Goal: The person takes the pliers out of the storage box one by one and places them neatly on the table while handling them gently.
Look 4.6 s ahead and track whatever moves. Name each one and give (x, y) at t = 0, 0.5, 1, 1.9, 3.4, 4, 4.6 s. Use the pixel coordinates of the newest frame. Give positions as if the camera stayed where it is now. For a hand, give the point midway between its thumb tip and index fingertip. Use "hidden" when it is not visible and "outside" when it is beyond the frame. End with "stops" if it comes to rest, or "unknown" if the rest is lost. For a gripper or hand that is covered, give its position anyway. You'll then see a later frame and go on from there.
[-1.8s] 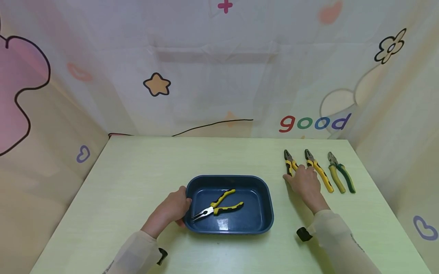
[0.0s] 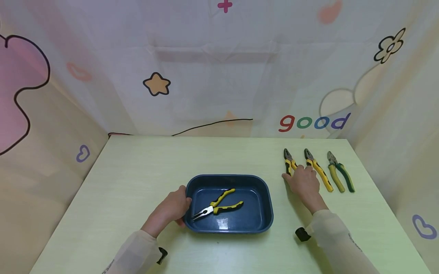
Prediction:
right hand: (289, 172) (289, 174) (288, 175) (280, 169) (246, 190) (234, 196) (227, 200)

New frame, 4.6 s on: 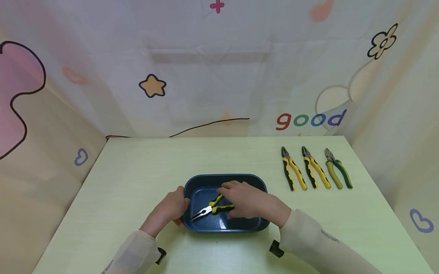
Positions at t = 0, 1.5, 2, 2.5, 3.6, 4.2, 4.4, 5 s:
yellow and black needle-nose pliers: (215, 206) (217, 207) (217, 207) (219, 207) (217, 206) (219, 207) (222, 207) (231, 202)
right hand: (225, 200) (222, 205) (222, 204) (223, 205) (219, 205) (222, 205) (225, 205) (233, 202)

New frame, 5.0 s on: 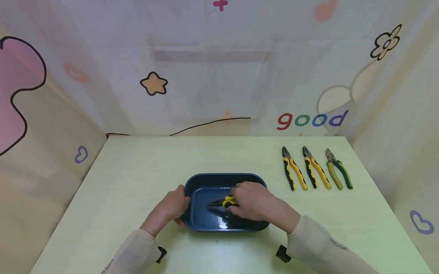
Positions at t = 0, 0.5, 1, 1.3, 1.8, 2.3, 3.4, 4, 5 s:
yellow and black needle-nose pliers: (232, 202) (242, 196) (247, 191) (250, 188) (256, 183) (261, 179) (275, 166) (280, 161) (286, 153)
right hand: (234, 201) (244, 194) (251, 190) (252, 187) (257, 182) (261, 178) (272, 167) (277, 162) (283, 156)

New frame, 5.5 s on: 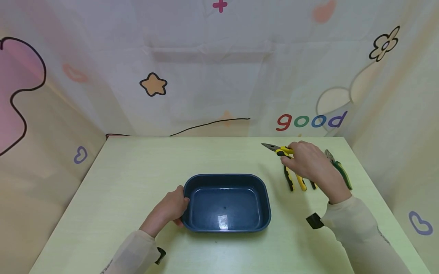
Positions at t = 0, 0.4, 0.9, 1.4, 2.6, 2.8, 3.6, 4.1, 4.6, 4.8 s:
yellow and black needle-nose pliers: (287, 153) (287, 152) (285, 155) (283, 159) (277, 163) (276, 163) (274, 163) (272, 164) stops
right hand: (284, 157) (283, 155) (282, 159) (280, 162) (273, 165) (273, 165) (271, 166) (271, 168) (267, 170) (267, 170)

